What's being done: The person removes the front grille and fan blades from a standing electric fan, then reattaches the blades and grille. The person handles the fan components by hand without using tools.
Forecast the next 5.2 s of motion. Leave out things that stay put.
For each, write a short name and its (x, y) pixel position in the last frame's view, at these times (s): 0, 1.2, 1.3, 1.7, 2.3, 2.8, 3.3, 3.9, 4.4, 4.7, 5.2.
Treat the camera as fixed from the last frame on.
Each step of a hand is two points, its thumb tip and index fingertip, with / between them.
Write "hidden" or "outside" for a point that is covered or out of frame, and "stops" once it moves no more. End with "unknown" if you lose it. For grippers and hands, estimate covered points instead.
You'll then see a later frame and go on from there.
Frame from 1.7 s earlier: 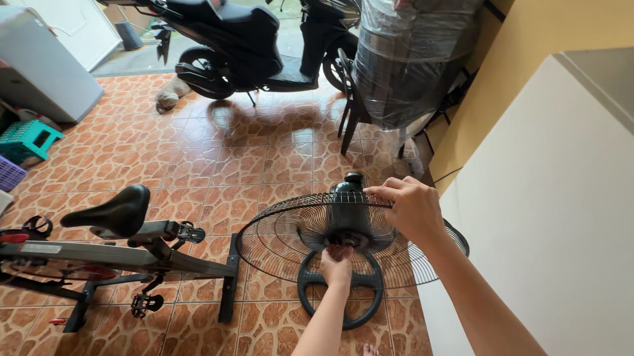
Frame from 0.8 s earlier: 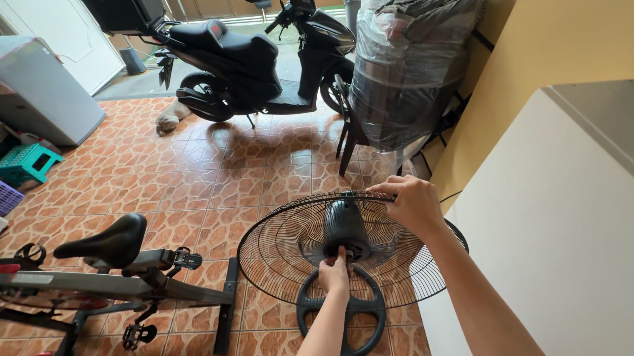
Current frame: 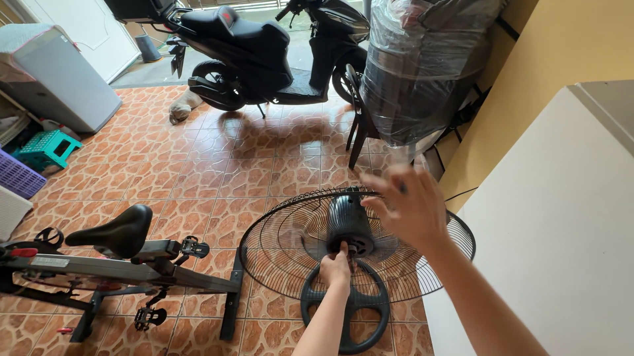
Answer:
black wire fan grille: (355, 244) (355, 244) (355, 244) (355, 244) (355, 244) (349, 252) (349, 251) (350, 249) (343, 250) (337, 252) (336, 252)
translucent fan blades: (348, 246) (345, 252) (347, 252) (351, 253) (344, 253) (345, 254) (346, 251) (346, 251) (340, 250) (334, 251) (334, 251)
small black blade cap: (400, 186) (360, 277) (360, 277) (362, 280) (378, 280) (394, 267) (392, 258) (392, 257) (382, 253) hidden hidden
left hand: (344, 242)/(343, 256) (332, 254)/(337, 258) (334, 254)/(339, 258) (336, 254)/(341, 257) (320, 245)/(333, 253) (315, 249)/(329, 255) (296, 250)/(313, 270) (297, 236)/(298, 248) (286, 240)/(296, 254) (283, 240)/(285, 252) (328, 252)/(288, 263)
right hand: (365, 202)/(373, 184) (352, 251)/(356, 266) (347, 253)/(353, 269) (357, 252)/(354, 268) (392, 249)/(376, 265) (401, 236)/(396, 250) (395, 226)/(397, 241) (394, 220)/(393, 242) (372, 221)/(378, 231) (350, 240)/(366, 252) (342, 248)/(383, 248)

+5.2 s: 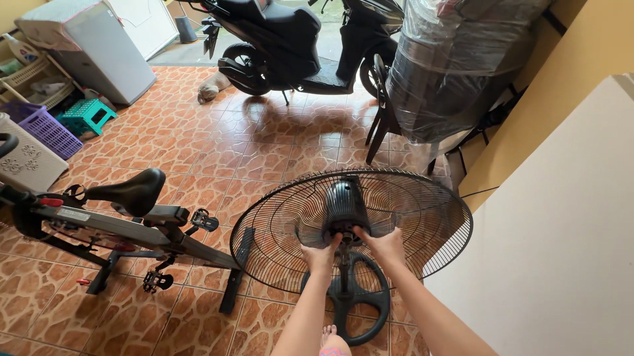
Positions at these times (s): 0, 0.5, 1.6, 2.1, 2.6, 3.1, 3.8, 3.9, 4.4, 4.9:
black wire fan grille: (351, 230) (350, 230) (354, 237) (350, 241) (356, 240) (359, 242) (360, 246) (359, 246) (364, 260) (361, 248)
translucent fan blades: (347, 234) (347, 234) (349, 241) (345, 244) (352, 245) (355, 249) (354, 252) (354, 252) (361, 260) (357, 255)
left hand: (342, 235)/(302, 244) (343, 234)/(299, 246) (344, 237)/(297, 242) (338, 244)/(303, 259) (346, 242)/(301, 248) (350, 246)/(304, 250) (346, 252)/(308, 251) (346, 252)/(310, 251) (354, 260)/(313, 251) (349, 253)/(310, 255)
right hand: (355, 231)/(395, 235) (353, 231)/(397, 233) (353, 240)/(403, 243) (348, 240)/(401, 228) (357, 243)/(408, 242) (361, 247)/(396, 239) (361, 250)/(402, 243) (363, 252)/(408, 246) (378, 270)/(379, 258) (364, 251)/(403, 245)

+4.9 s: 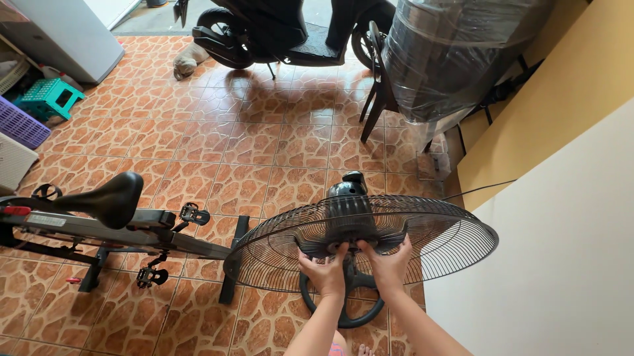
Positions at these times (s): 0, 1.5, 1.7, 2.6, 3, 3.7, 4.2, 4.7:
black wire fan grille: (359, 242) (360, 236) (362, 238) (363, 236) (364, 234) (364, 234) (356, 249) (367, 284)
translucent fan blades: (352, 244) (351, 238) (353, 240) (354, 238) (353, 239) (356, 238) (348, 250) (351, 266)
left hand: (343, 243)/(301, 245) (346, 237)/(299, 237) (348, 237)/(298, 236) (348, 236)/(298, 236) (349, 237)/(299, 240) (351, 234)/(300, 239) (339, 253)/(298, 252) (341, 261)/(296, 260)
right hand: (360, 241)/(401, 231) (357, 237)/(412, 236) (357, 239)/(412, 239) (361, 237)/(412, 237) (357, 237)/(413, 231) (359, 235)/(407, 231) (359, 253)/(389, 243) (362, 261)/(366, 250)

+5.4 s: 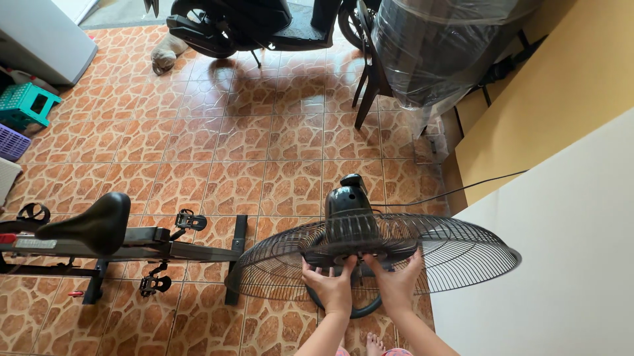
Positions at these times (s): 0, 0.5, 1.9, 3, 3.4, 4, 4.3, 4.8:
black wire fan grille: (369, 254) (363, 248) (368, 239) (360, 231) (372, 234) (373, 235) (370, 234) (370, 239)
translucent fan blades: (360, 255) (354, 251) (358, 244) (352, 237) (363, 243) stops
left hand: (352, 259)/(307, 258) (348, 250)/(303, 263) (351, 239)/(293, 242) (336, 234)/(296, 241) (353, 236)/(296, 235) (356, 235)/(295, 227) (353, 234)/(294, 230) (355, 237)/(297, 237)
right hand: (367, 257)/(410, 243) (359, 249)/(417, 241) (367, 244)/(421, 238) (371, 235)/(420, 227) (377, 241)/(420, 242) (372, 237)/(417, 244) (368, 237)/(419, 241) (368, 240)/(423, 239)

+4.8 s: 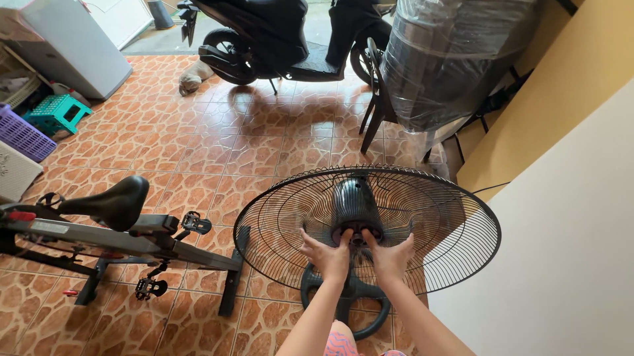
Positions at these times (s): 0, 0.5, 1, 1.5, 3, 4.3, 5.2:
small black blade cap: hidden hidden hidden hidden hidden (365, 266) (422, 249)
left hand: (351, 229)/(299, 229) (354, 234)/(298, 227) (347, 238)/(296, 233) (347, 235)/(298, 229) (349, 242)/(298, 238) (349, 237)/(296, 237) (351, 237)/(294, 231)
right hand: (363, 232)/(414, 235) (363, 237)/(403, 238) (356, 239)/(408, 236) (361, 240)/(397, 236) (359, 245)/(414, 250) (369, 230)/(360, 254) (358, 248)/(373, 263)

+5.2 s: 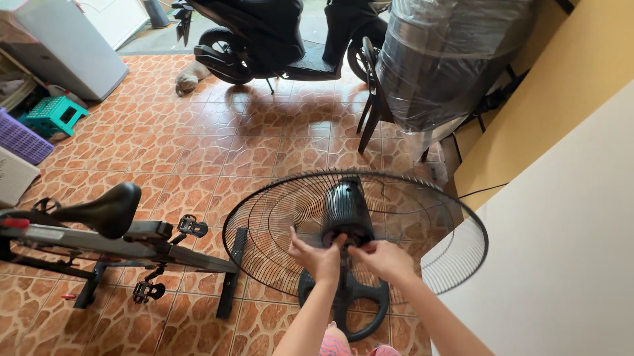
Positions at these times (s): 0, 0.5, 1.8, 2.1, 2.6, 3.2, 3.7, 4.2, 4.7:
black wire fan grille: (355, 234) (367, 255) (405, 232) (416, 222) (404, 250) (395, 253) (385, 257) (396, 267) (405, 268)
translucent fan blades: (347, 238) (368, 259) (392, 224) (412, 216) (401, 241) (387, 235) (381, 250) (392, 257) (396, 256)
small black blade cap: (411, 244) (467, 225) hidden hidden hidden hidden hidden hidden hidden
black fan motor and stand: (347, 208) (347, 208) (347, 208) (347, 208) (390, 223) (388, 212) (389, 214) (394, 222) (394, 212)
left hand: (344, 233)/(288, 228) (369, 255)/(320, 269) (395, 240)/(380, 234) (403, 222)/(415, 205) (412, 269)/(415, 250) (390, 268)/(395, 256) (364, 255)/(375, 244) (382, 264)/(391, 252) (398, 268)/(408, 254)
right hand: (351, 244)/(366, 258) (418, 218)/(424, 214) (398, 219)/(394, 234) (400, 225)/(397, 236) (395, 239)/(375, 196) (388, 230)/(377, 189) (388, 227)/(379, 193) (399, 245)/(382, 208) (375, 217)/(405, 183)

